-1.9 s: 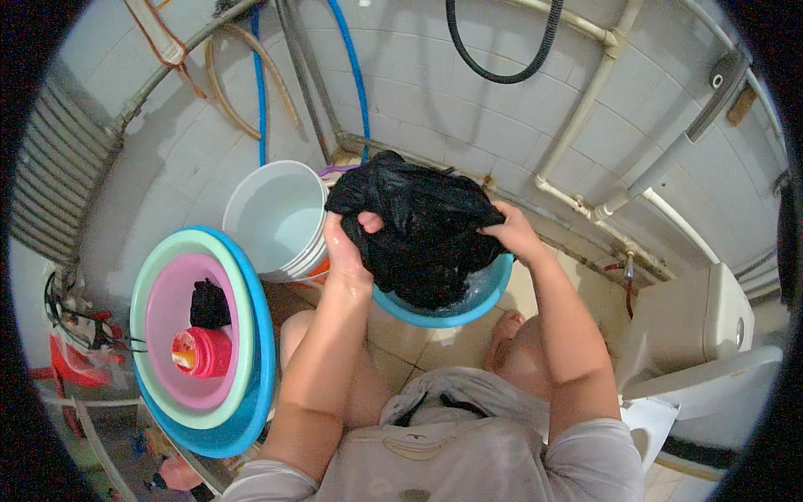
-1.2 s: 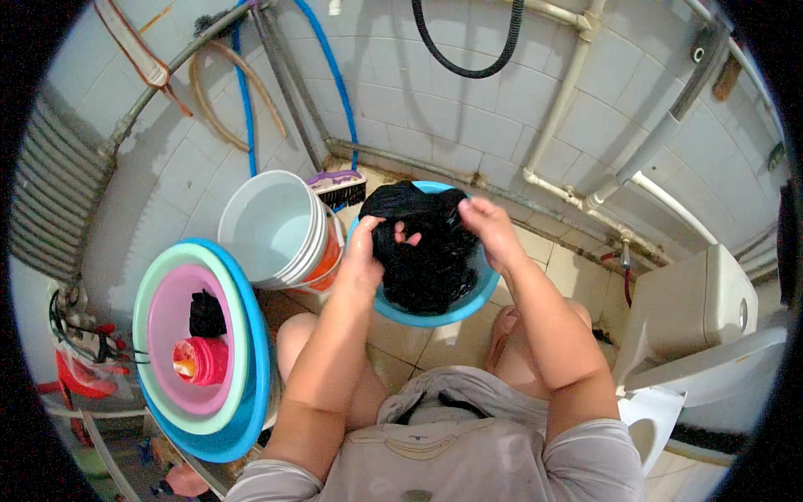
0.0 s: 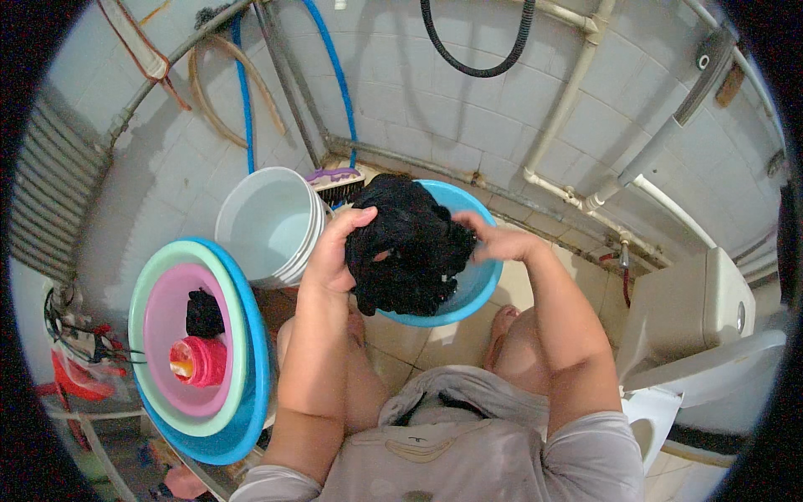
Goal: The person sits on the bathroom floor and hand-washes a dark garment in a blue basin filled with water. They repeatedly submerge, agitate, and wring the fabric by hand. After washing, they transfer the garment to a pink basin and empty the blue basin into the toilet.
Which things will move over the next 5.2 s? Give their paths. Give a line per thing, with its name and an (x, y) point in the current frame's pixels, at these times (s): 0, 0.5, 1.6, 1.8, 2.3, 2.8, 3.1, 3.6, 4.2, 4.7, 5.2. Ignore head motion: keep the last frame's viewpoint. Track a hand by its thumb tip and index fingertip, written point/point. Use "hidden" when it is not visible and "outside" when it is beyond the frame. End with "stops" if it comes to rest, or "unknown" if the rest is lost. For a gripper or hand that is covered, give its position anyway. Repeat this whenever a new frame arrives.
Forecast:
wet black garment: (408, 245) (422, 234) (427, 239) (425, 239) (431, 252) (431, 268) (429, 241) (442, 256) (429, 267) (434, 242) (436, 263)
left hand: (365, 214)/(389, 205) (347, 197)/(367, 202) (403, 216)/(428, 219) (407, 216)/(423, 213) (401, 222)/(380, 207) (408, 243)/(391, 237) (395, 215)/(422, 216) (415, 235)/(419, 242) (406, 256)/(391, 241) (394, 229)/(408, 226) (425, 258)/(413, 210)
right hand: (468, 258)/(449, 220) (484, 209)/(485, 198) (415, 282)/(412, 252) (401, 257)/(414, 234) (473, 220)/(481, 185) (434, 239)/(449, 225) (397, 287)/(399, 269) (446, 208)/(457, 202) (441, 248)/(442, 235) (390, 270)/(395, 248) (431, 224)/(434, 208)

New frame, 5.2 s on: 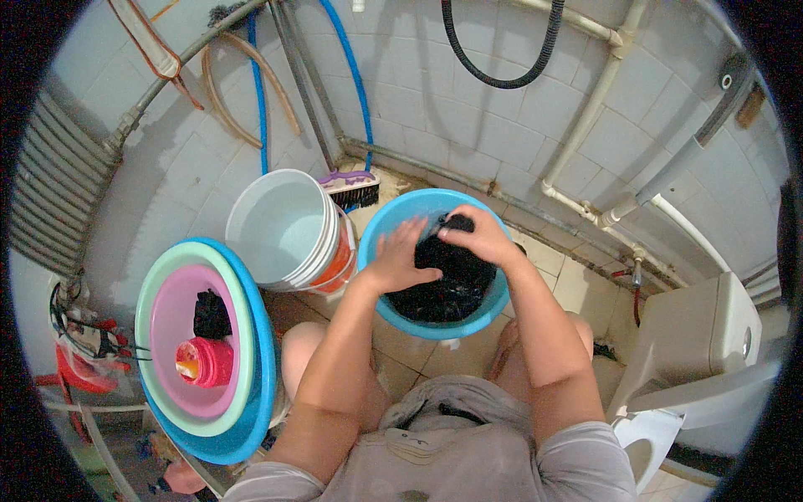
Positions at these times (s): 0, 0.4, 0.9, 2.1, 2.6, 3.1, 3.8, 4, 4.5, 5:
wet black garment: (447, 276) (435, 267) (434, 254) (434, 249) (445, 269) (440, 282) (444, 270) (459, 256) (450, 262) (440, 242)
left hand: (436, 270)/(425, 220) (425, 245)/(427, 222) (388, 215)/(389, 214) (397, 218)/(428, 209) (417, 240)/(416, 244) (415, 273)/(410, 253) (425, 218)/(443, 212) (439, 239)/(434, 225) (447, 236)/(439, 202) (363, 188)/(363, 178)
right hand: (443, 236)/(446, 220) (460, 276)/(449, 230) (485, 225)/(487, 204) (401, 314)/(397, 289) (448, 215)/(463, 210) (448, 273)/(457, 254) (429, 211)/(440, 208) (491, 184)/(487, 203) (476, 220)/(465, 208) (502, 208)/(503, 184)

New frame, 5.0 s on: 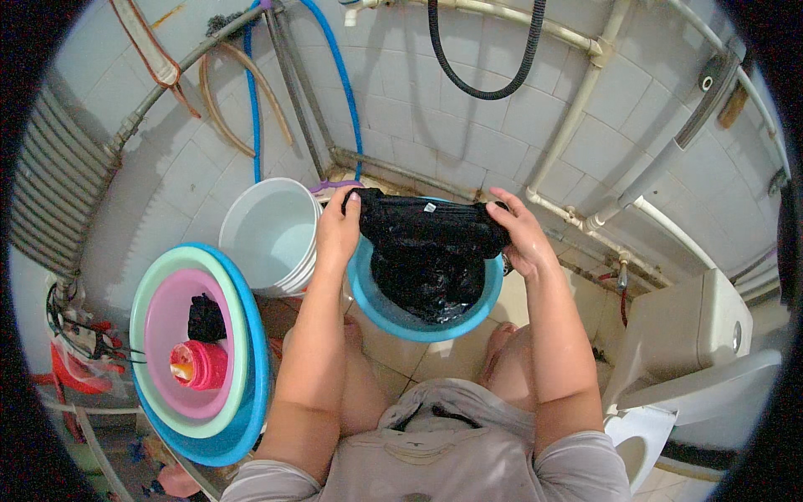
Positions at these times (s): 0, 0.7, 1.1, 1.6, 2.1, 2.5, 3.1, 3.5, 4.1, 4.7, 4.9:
wet black garment: (428, 247) (442, 278) (414, 206) (407, 121) (418, 248) (433, 234) (437, 268) (434, 259) (430, 235) (451, 267) (438, 250)
left hand: (355, 196)/(354, 186) (437, 258)/(435, 214) (373, 120)/(382, 109) outside (326, 213)/(332, 200) (385, 257)/(371, 230) (401, 238)/(397, 217) (389, 239)/(383, 220) (366, 225)/(349, 198) (386, 238)/(371, 206) (393, 254)/(373, 215)
right hand: (487, 214)/(489, 191) (439, 240)/(437, 219) (461, 282)/(468, 222) (398, 279)/(396, 254) (468, 188)/(463, 179) (460, 191)/(448, 169) (446, 271)/(432, 254) (469, 219)/(457, 170) (476, 166)/(432, 132) (473, 264)/(465, 246) (475, 208)/(470, 183)

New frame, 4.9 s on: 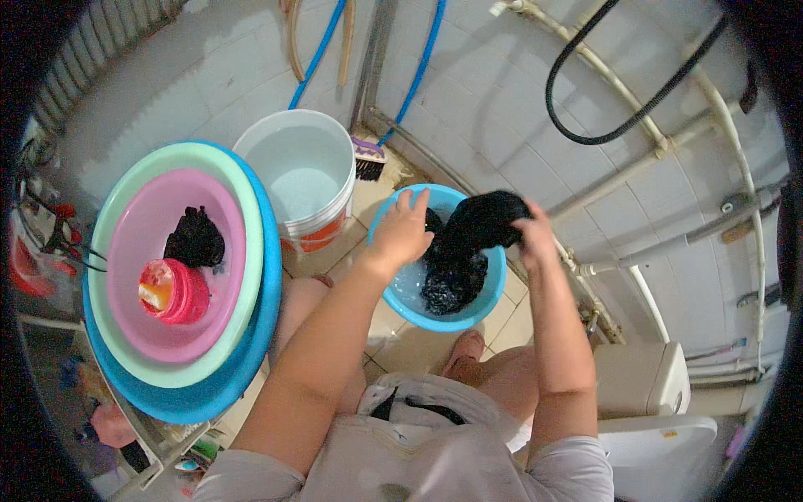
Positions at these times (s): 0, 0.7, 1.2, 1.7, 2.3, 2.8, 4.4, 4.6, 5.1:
wet black garment: (463, 246) (550, 207) (471, 227) (476, 251) (488, 249) (473, 239) (473, 258) (486, 276) (483, 264)
left hand: (427, 235)/(423, 190) (460, 203)/(450, 184) (483, 208)/(479, 191) (495, 232)/(490, 189) (513, 254)/(486, 210) (478, 216)/(475, 220) (487, 251)/(476, 220) (494, 241)/(499, 253) (504, 283)/(500, 238)
right hand: (512, 221)/(513, 197) (652, 257)/(658, 218) (464, 274)/(509, 210) (480, 243)/(492, 220) (497, 216)/(498, 211) (517, 208)/(501, 200) (526, 206)/(507, 191) (533, 207)/(512, 185) (495, 202)/(490, 205)

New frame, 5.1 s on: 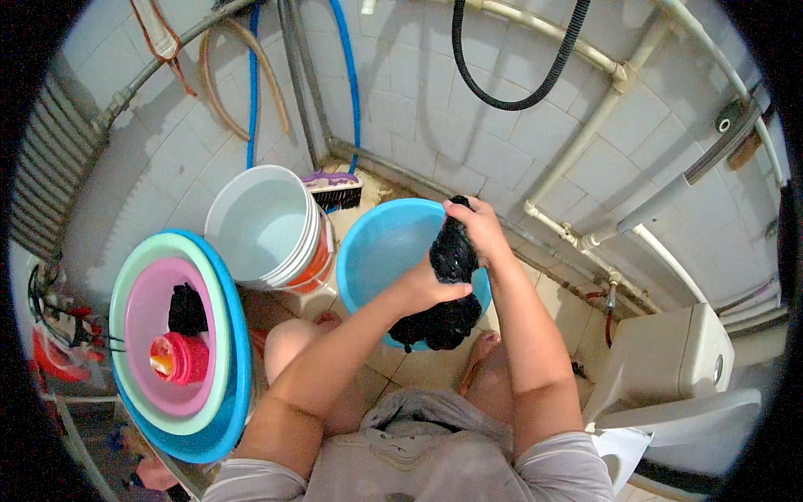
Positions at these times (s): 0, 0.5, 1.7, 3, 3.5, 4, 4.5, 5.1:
wet black garment: (449, 274) (433, 241) (426, 225) (451, 254) (457, 268) (441, 225) (422, 229) (435, 295)
left hand: (470, 290)/(462, 242) (448, 247)/(423, 219) (439, 250)/(428, 220) (435, 272)/(437, 223) (426, 275)/(435, 237) (369, 226)/(403, 255) (379, 222)/(368, 206) (453, 344)/(460, 331)
right hand: (447, 205)/(449, 207) (453, 192)/(455, 175) (502, 192)/(459, 191) (500, 201)/(453, 203) (474, 213)/(473, 201) (462, 231)/(486, 197) (473, 207)/(466, 202) (423, 275)/(421, 273)

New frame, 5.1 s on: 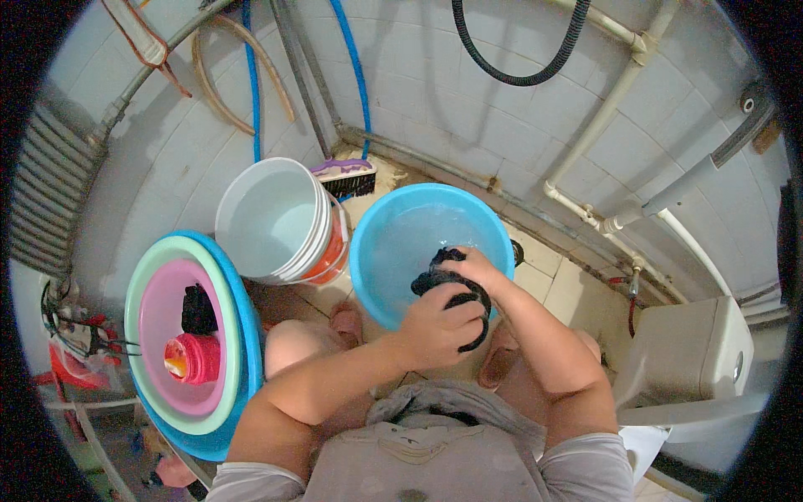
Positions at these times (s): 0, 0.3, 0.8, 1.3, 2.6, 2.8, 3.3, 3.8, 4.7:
wet black garment: (449, 286) (455, 281) (335, 210) (170, 292) (188, 304) stops
light blue wash basin: (432, 262) (432, 262) (432, 262) (432, 262) (431, 262) (430, 262) (447, 258) (578, 447) (619, 500)
left hand: (468, 341)/(475, 327) (469, 314)/(469, 297) (226, 246)/(222, 209) (151, 277)/(128, 280) (366, 248)/(352, 241) (361, 241)/(347, 233) (348, 215)/(341, 206) (466, 298)/(462, 258) unknown
right hand: (437, 266)/(436, 262) (444, 262)/(440, 260) (401, 185)/(373, 185) (187, 251)/(197, 236) (494, 253)/(488, 254) (493, 254)/(486, 253) (536, 266)/(519, 262) (645, 458)/(641, 425) (607, 500)/(605, 488)

